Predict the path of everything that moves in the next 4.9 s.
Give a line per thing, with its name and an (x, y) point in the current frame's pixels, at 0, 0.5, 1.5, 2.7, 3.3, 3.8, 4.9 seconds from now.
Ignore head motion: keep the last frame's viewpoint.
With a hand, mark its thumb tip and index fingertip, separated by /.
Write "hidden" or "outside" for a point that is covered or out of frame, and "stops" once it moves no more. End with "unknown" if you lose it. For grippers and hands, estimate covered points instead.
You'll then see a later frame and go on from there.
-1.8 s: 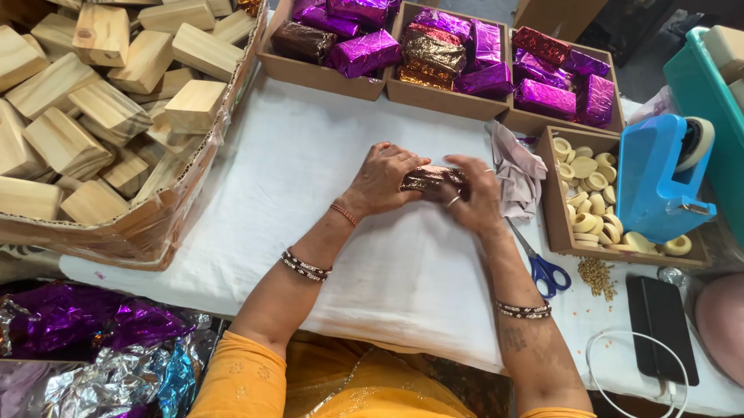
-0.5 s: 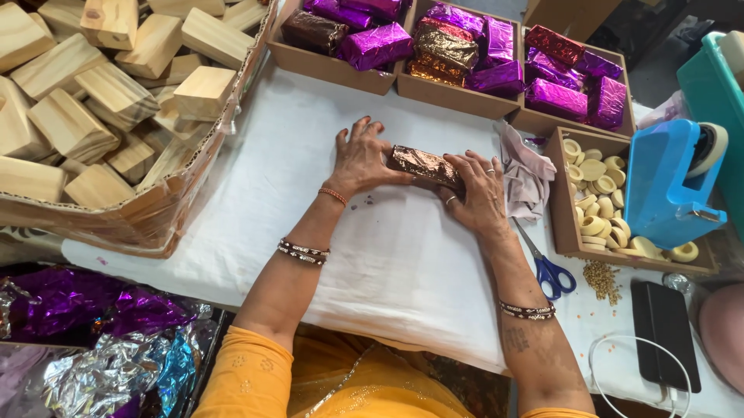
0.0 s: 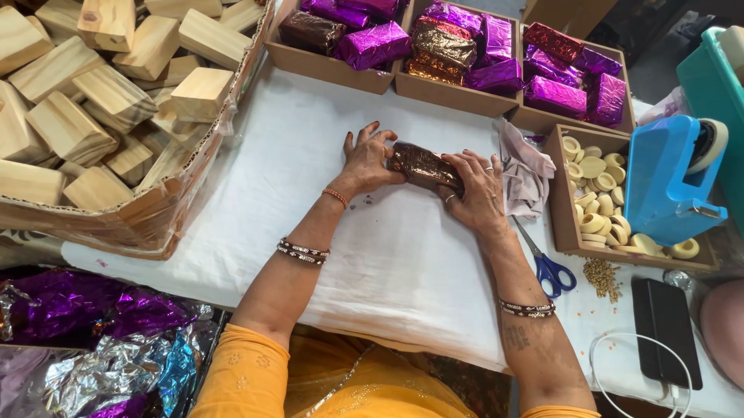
block wrapped in copper-brown foil: (427, 167) (427, 166) (436, 174) (432, 164) (435, 169) (462, 140) (428, 146)
left hand: (404, 185)/(396, 169) (411, 176)/(399, 155) (431, 192)/(436, 156) (420, 182)/(421, 155) (428, 184)/(432, 162) (435, 165)/(423, 126) (421, 146)/(421, 143)
right hand: (440, 191)/(447, 154) (438, 193)/(447, 157) (437, 192)/(448, 156) (448, 179)/(444, 170) (436, 191)/(444, 155) (456, 173)/(476, 145) (445, 177)/(479, 145)

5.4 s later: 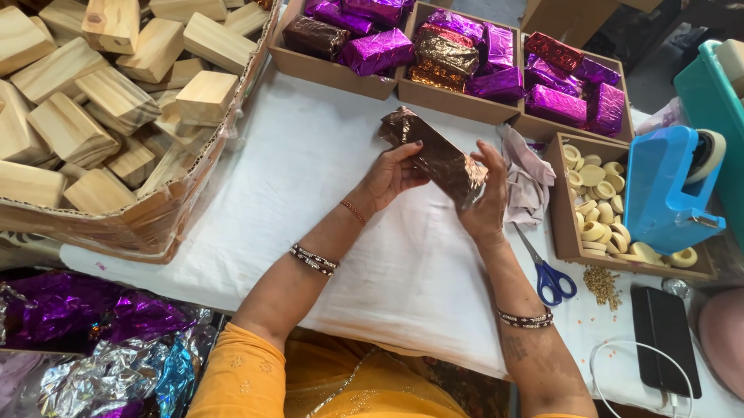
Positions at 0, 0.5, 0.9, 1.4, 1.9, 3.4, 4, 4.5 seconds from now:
block wrapped in copper-brown foil: (435, 154) (425, 167) (438, 165) (469, 165) (470, 172) (447, 167) (442, 172) (439, 172)
left hand: (416, 142)/(428, 149) (415, 148)/(426, 155) (405, 134)/(401, 135) (450, 181)/(454, 150) (422, 144)/(424, 128) (433, 177)/(443, 161) (440, 190)/(440, 160) (439, 190)/(445, 148)
right hand: (445, 179)/(483, 145) (439, 191)/(445, 165) (447, 180)/(462, 158) (470, 177)/(495, 154) (500, 173)/(490, 156) (460, 177)/(460, 158) (452, 185)/(452, 179) (447, 184)/(448, 172)

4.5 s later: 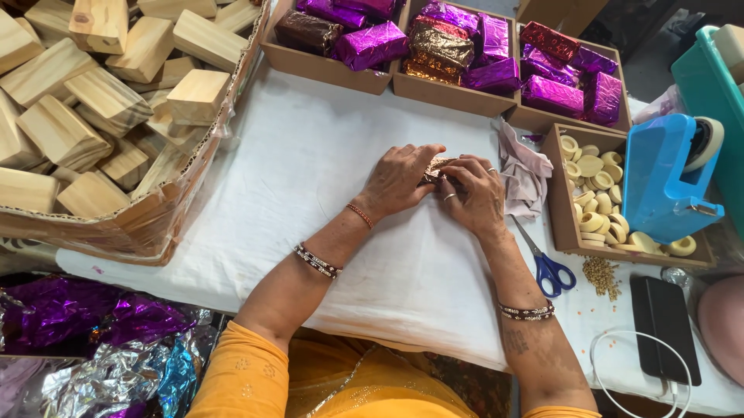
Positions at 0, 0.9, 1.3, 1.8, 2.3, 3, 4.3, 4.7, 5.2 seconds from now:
left hand: (436, 189)/(441, 147) (435, 180)/(434, 150) (429, 169)/(427, 164) (422, 171)/(427, 165) (427, 172)/(428, 163) (427, 184)/(434, 176) (423, 180)/(427, 184) stops
right hand: (444, 183)/(445, 171) (447, 173)/(450, 168) (446, 176)/(447, 168) (444, 180)/(443, 170) (435, 189)/(440, 172) (440, 191)/(441, 179) (737, 203)/(736, 204) (694, 180)/(690, 188) (708, 190)/(704, 200)

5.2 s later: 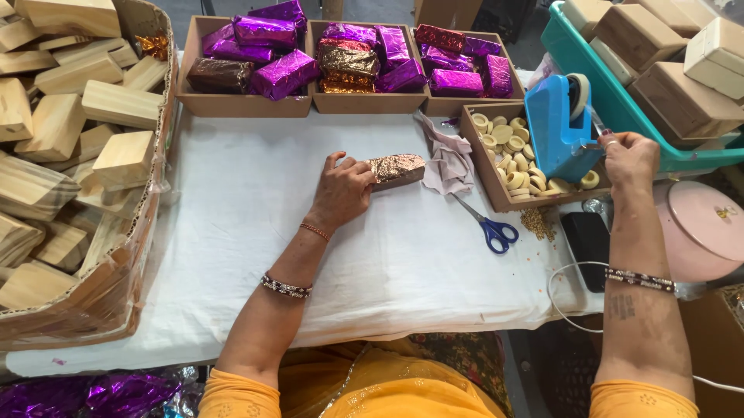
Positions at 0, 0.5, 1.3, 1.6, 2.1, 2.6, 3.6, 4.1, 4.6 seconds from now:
block wrapped in copper-brown foil: (386, 172) (385, 171) (387, 171) (389, 171) (388, 171) (388, 169) (388, 170) (379, 145) (390, 141)
piece of clear tape: (599, 124) (597, 147) (593, 164) (514, 168) (381, 174) (382, 176) hidden hidden hidden
left hand: (369, 182)/(372, 183) (368, 182)/(372, 183) (369, 181)/(371, 182) (373, 180)/(376, 181) (372, 184)/(373, 185) (372, 182)/(379, 175) (372, 190)/(375, 159) (373, 172)/(353, 134) (380, 167)/(362, 139)
right hand: (603, 132)/(603, 140) (595, 152)/(596, 155) (597, 162)/(596, 164) (484, 175)/(481, 174) (385, 179)/(387, 179) (384, 177)/(392, 179) (412, 165)/(417, 164) (421, 159)/(421, 160) (396, 167)/(393, 155)

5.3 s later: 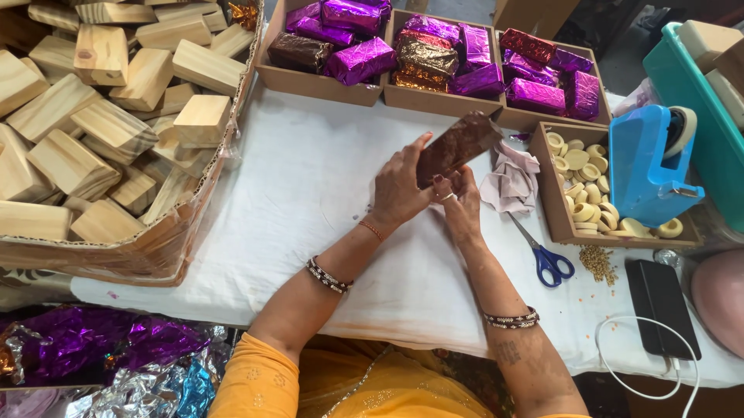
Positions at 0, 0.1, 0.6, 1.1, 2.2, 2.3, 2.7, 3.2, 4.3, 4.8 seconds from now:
block wrapped in copper-brown foil: (455, 149) (461, 155) (476, 161) (463, 164) (409, 132) (411, 129) (423, 131) (451, 159) (446, 168) (448, 168)
left hand: (450, 183)/(429, 132) (447, 192)/(437, 138) (418, 167)/(419, 138) (430, 185)/(446, 152) (411, 146)/(395, 129) (416, 146)/(394, 123) (423, 154)/(403, 124) (440, 185)/(431, 149) (440, 192)/(432, 151) (442, 183)/(430, 140)
right hand: (437, 178)/(445, 163) (440, 175)/(444, 162) (483, 164)/(465, 160) (480, 163)/(461, 156) (430, 183)/(436, 164) (429, 182)/(438, 163) (444, 174)/(446, 169) (460, 177)/(463, 170) (637, 120)/(626, 110) (472, 170)/(478, 155)

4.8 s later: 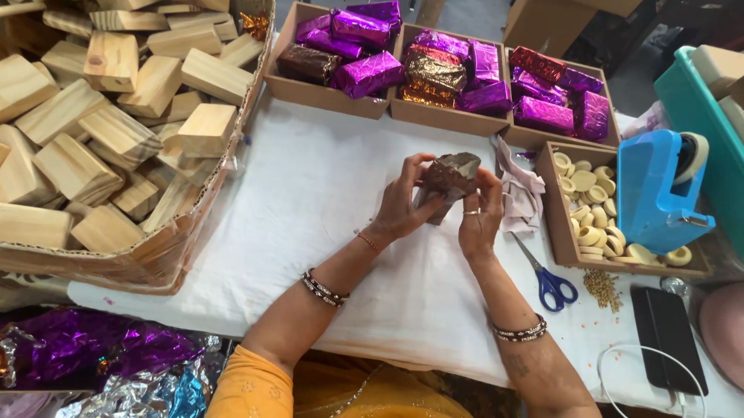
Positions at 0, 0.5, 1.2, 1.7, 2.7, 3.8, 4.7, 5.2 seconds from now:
block wrapped in copper-brown foil: (448, 183) (450, 185) (450, 188) (452, 193) (431, 174) (437, 181) (449, 187) (450, 185)
left hand: (441, 199)/(430, 156) (457, 200)/(445, 170) (445, 198)/(441, 159) (441, 198)/(441, 169) (424, 179)/(417, 152) (432, 184)/(413, 160) (445, 190)/(438, 172) (443, 191)/(438, 170)
right hand: (471, 188)/(478, 172) (478, 205)/(498, 176) (438, 197)/(464, 181) (437, 202)/(460, 196) (483, 187)/(480, 186) (459, 186)/(467, 179) (462, 189)/(471, 181) (458, 188)/(469, 172)

